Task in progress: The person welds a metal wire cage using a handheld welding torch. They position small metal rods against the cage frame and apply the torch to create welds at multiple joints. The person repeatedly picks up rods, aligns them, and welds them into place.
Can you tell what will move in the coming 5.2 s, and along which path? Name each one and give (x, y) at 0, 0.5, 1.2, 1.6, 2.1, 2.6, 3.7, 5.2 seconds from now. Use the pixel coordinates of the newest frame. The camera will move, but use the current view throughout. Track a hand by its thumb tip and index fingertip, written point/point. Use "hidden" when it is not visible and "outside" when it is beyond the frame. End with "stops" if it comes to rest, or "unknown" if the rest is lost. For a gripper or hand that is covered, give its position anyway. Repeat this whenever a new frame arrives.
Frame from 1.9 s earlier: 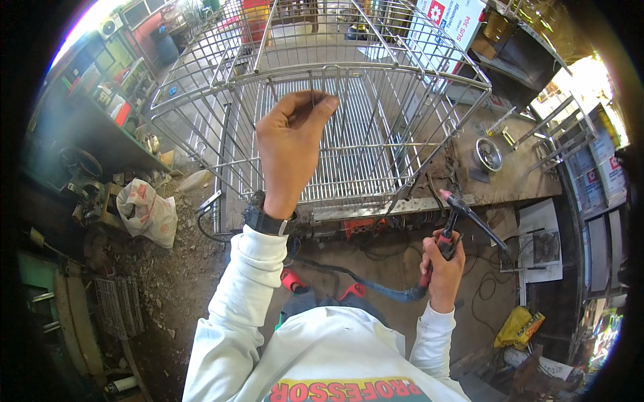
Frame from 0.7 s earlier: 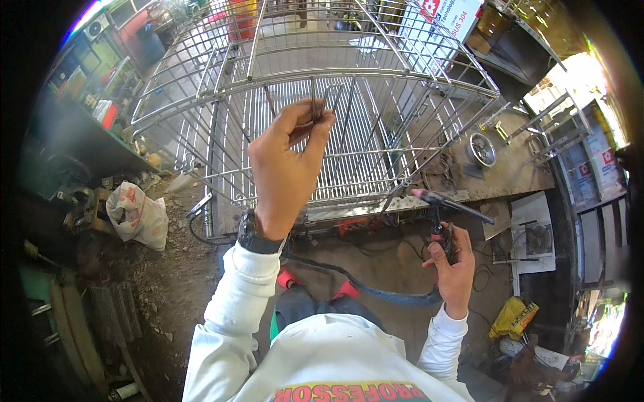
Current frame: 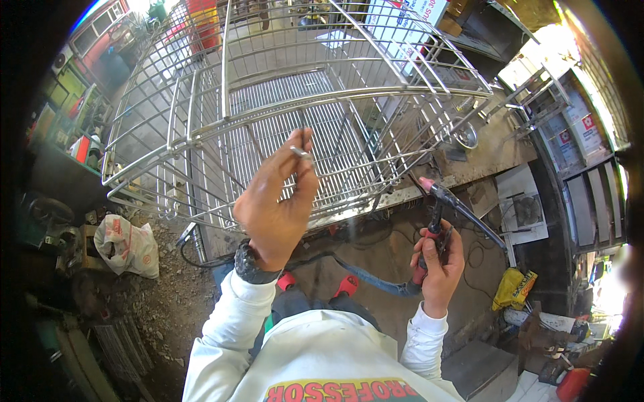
welding torch with pink nozzle: (436, 221) (477, 210) (335, 285) (374, 325) (406, 331) (425, 312) (430, 94) (315, 176)
small U-shaped metal rod: (301, 153) hidden hidden hidden hidden hidden (464, 230) hidden
wire cage door: (428, 106) (428, 106) (428, 106) (428, 106) (428, 106) (401, 54) (379, 47) (379, 47)
left hand: (306, 163)/(294, 135) (340, 256)/(330, 244) (386, 291)/(371, 280) (412, 306)/(397, 313) (439, 297)/(423, 309) (452, 285)/(422, 298) (465, 201)/(449, 198) (459, 271)/(456, 272)
right hand: (427, 241)/(438, 220) (480, 218)/(470, 208) (384, 130)/(376, 118) (362, 120)/(360, 114) (376, 108)/(371, 97) (374, 111)/(371, 103) (461, 113)/(439, 117) (324, 157)/(295, 176)

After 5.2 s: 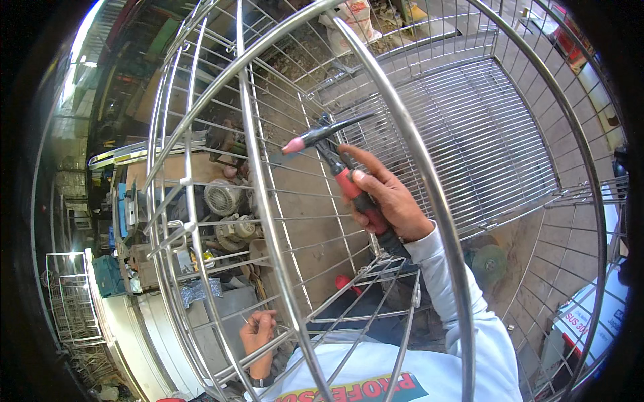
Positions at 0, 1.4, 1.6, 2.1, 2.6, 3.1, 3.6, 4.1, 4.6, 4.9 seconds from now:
welding torch with pink nozzle: (338, 169) (326, 133) (322, 135) (320, 136) (323, 138) (324, 132) (326, 127) (314, 130) (309, 133) (303, 124)
left hand: (267, 313)/(273, 314) (291, 325)/(293, 325) (293, 323)/(294, 324) (295, 318)/(297, 318) (297, 317)/(298, 316) (296, 318)/(296, 315) (296, 318)/(296, 316) (290, 324)/(290, 321) (284, 324)/(286, 322) (284, 325)/(285, 322)
right hand: (356, 175)/(346, 151) (341, 124)/(328, 112) (339, 128)/(324, 115) (342, 137)/(326, 118) (343, 137)/(328, 117) (348, 138)/(340, 118) (348, 126)/(336, 100) (336, 129)/(322, 106) (326, 134)/(307, 110) (325, 125)/(315, 97)

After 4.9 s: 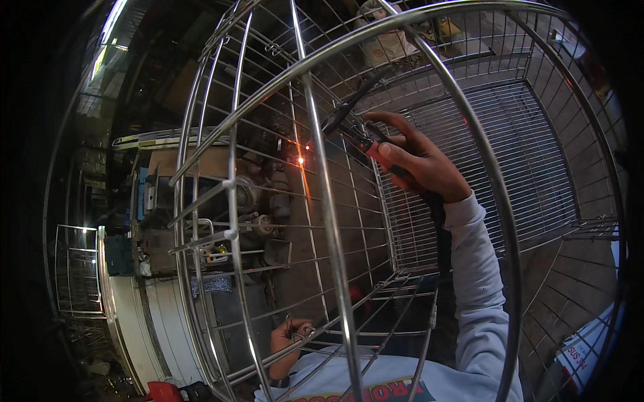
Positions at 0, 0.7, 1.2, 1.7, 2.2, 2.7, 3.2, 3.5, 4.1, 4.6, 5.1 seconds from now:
welding torch with pink nozzle: (360, 142) (350, 145) (393, 114) (503, 279) (395, 357) (239, 322) (267, 188) (258, 185) (270, 189) (262, 273) (272, 305)
small U-shaped metal rod: (299, 330) (291, 334) (272, 309) (309, 215) (266, 117) (305, 148) (290, 150) (270, 143) (298, 146) (316, 143) (320, 141)
left hand: (308, 325)/(309, 323) (304, 328)/(303, 326) (266, 307)/(282, 300) (303, 220)/(308, 214) (267, 141)/(263, 126) (302, 148)/(301, 138) (309, 150)/(302, 134) (306, 162)/(312, 129) (308, 155)/(316, 133) (311, 158)/(315, 130) (310, 153)/(321, 137)
right hand: (382, 146)/(371, 117) (372, 149)/(357, 126) (409, 123)/(402, 112) (485, 286)/(499, 275) (387, 358)/(399, 354) (256, 274)/(259, 298) (272, 156)/(270, 173) (274, 150)/(259, 172) (285, 154)/(272, 176) (280, 217)/(275, 256) (287, 259)/(290, 291)

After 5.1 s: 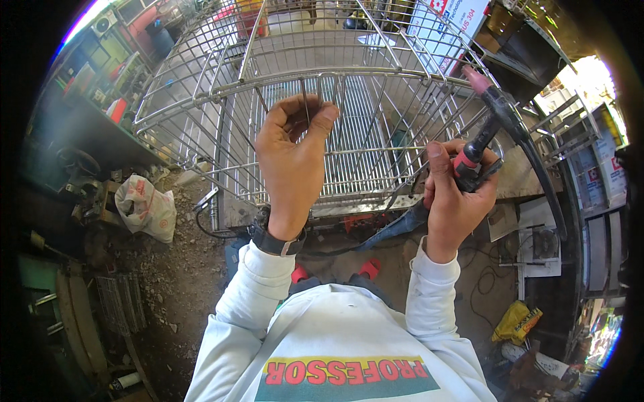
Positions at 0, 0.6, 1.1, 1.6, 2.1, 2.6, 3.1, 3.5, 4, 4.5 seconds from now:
welding torch with pink nozzle: (475, 149) (489, 165) (491, 175) (496, 189) (496, 200) (494, 201) (495, 204) (499, 208) stops
right hand: (430, 148)/(456, 145) (445, 163)/(470, 162) (452, 174)/(474, 175) (462, 184)/(478, 186) (467, 194)/(479, 201) (466, 196)/(477, 201) (465, 200)/(477, 205) (470, 204)/(481, 210) stops

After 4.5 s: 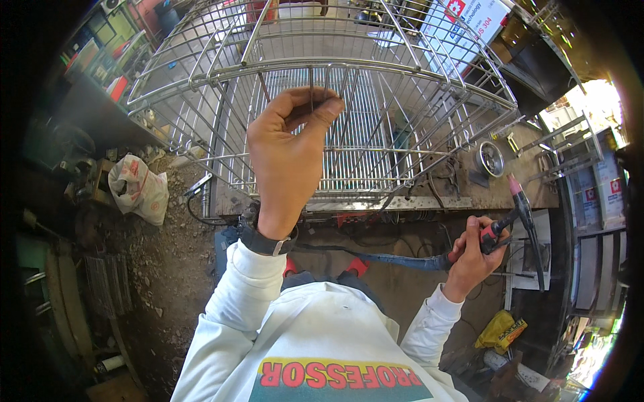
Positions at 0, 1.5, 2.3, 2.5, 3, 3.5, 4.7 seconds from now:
welding torch with pink nozzle: (501, 224) (565, 158) (459, 115) (459, 117) (449, 123) (470, 127) (448, 126)
small U-shaped metal rod: (336, 84) (340, 88) (350, 85) stops
right hand: (473, 216)/(483, 223) (573, 184)/(576, 149) (479, 126)/(490, 85) (475, 131)/(494, 83) (455, 155)/(490, 99) (475, 157)/(512, 103) (459, 150)/(491, 98)

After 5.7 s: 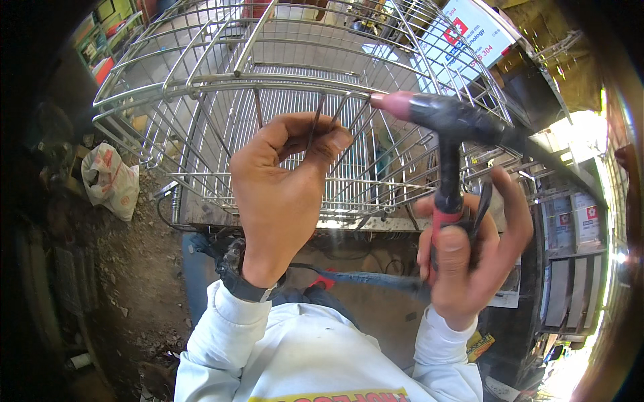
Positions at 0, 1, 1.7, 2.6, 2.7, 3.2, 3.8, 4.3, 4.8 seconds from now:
welding torch with pink nozzle: (449, 191) (461, 186) (451, 193) (455, 190) (457, 188) (454, 193) (453, 194) (497, 213) (495, 224)
small U-shaped metal rod: (348, 113) (352, 110) hidden (357, 112) (358, 110) (359, 111) (350, 111) (327, 116) (329, 111)
right hand: (455, 224)/(492, 162) (487, 217)/(495, 155) (457, 235)/(496, 170) (451, 229)/(498, 166) (452, 226)/(501, 166) (449, 232)/(501, 171) (447, 235)/(497, 174) (498, 241)/(519, 201) (502, 249)/(511, 207)

